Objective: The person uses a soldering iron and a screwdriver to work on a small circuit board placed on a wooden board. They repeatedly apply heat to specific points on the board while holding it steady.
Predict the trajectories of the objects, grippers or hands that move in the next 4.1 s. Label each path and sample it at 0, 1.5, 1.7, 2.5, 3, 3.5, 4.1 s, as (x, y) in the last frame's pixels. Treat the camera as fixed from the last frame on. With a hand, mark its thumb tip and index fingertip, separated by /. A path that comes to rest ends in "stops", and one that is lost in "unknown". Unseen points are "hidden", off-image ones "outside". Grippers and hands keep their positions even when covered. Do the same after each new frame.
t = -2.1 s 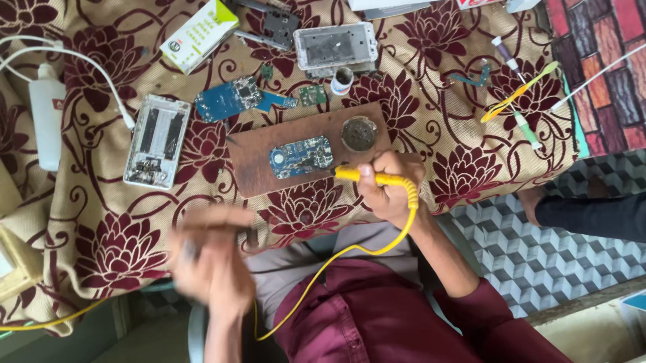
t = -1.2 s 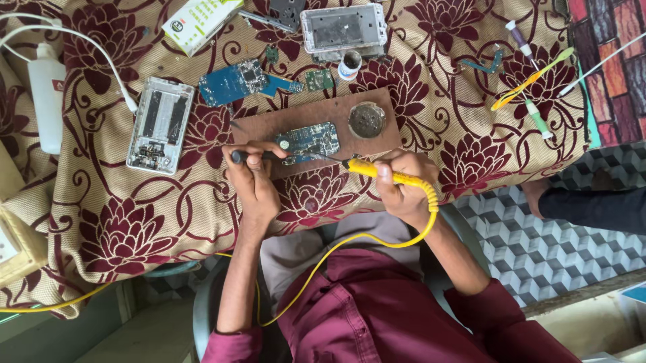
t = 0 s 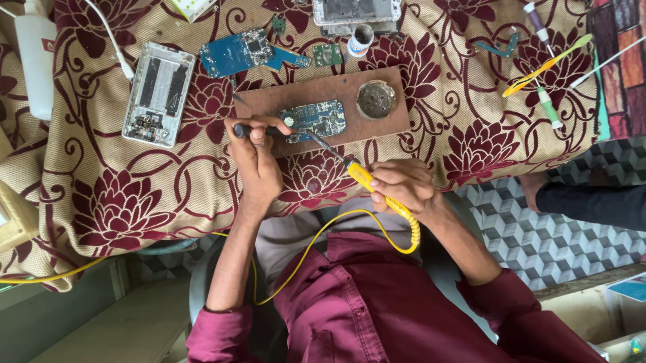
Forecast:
yellow soldering iron: (362, 176) (395, 144) (395, 145) (373, 171) (366, 183) (378, 175) (438, 131)
right hand: (372, 185)/(383, 185) (425, 145)/(414, 142) (424, 144)/(415, 142) (389, 182)/(400, 178) (377, 196)/(387, 191) (396, 192)/(405, 183) (470, 131)/(463, 135)

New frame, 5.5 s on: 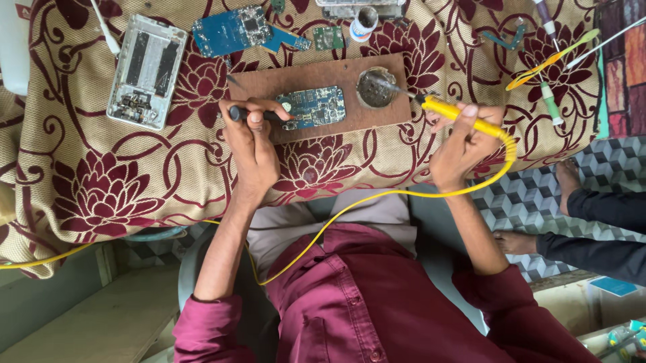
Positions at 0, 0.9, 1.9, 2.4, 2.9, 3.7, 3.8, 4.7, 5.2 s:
yellow soldering iron: (440, 108) (441, 100) (385, 129) (399, 127) (394, 129) (385, 132) stops
right hand: (471, 104)/(467, 110) (473, 99)/(463, 109) (418, 130)/(408, 126) (431, 128)/(418, 125) (428, 130)/(415, 127) (416, 129)/(408, 130) stops

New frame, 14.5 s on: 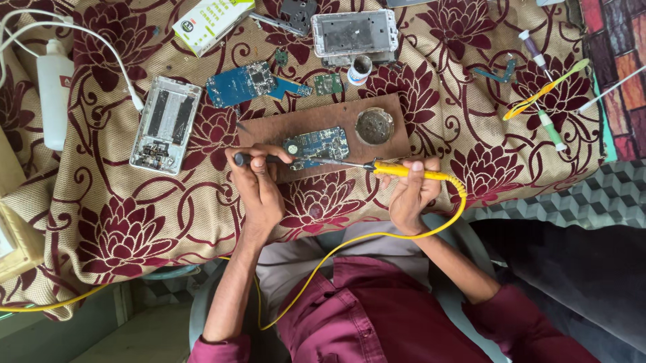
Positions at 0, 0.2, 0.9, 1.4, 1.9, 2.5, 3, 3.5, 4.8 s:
left hand: (256, 154)/(260, 158) (255, 155)/(258, 157) (257, 154)/(260, 158) (258, 155)/(262, 157) (255, 159)/(260, 162) (254, 165)/(260, 169) (255, 168)/(261, 171) (257, 167)/(262, 167) (259, 161)/(262, 164)
right hand: (418, 165)/(412, 166) (419, 165)/(413, 168) (414, 164)/(409, 165) (413, 162)/(407, 165) (414, 170)/(397, 162) (418, 167)/(400, 163) (419, 165)/(403, 162) stops

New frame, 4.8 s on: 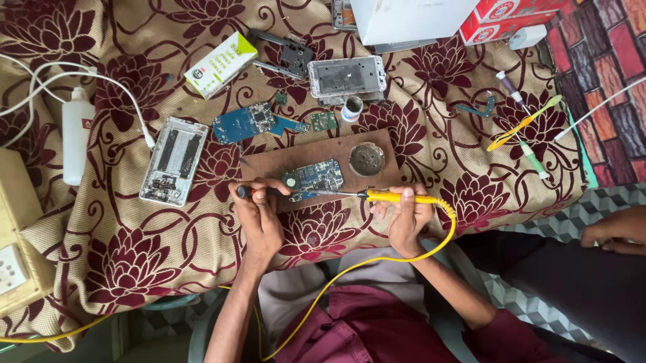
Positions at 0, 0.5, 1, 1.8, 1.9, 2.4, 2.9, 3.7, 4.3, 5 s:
yellow soldering iron: (383, 197) (422, 190) (426, 180) (429, 173) (431, 171) (431, 185) (414, 191) (417, 194) (415, 193) (412, 199)
right hand: (408, 193)/(394, 192) (457, 187)/(440, 187) (454, 174)/(444, 177) (455, 167)/(447, 172) (456, 168)/(449, 174) (464, 179)/(443, 185) (443, 185)/(427, 188) (448, 187)/(430, 189) (448, 186)/(430, 189) (443, 193)/(427, 194)

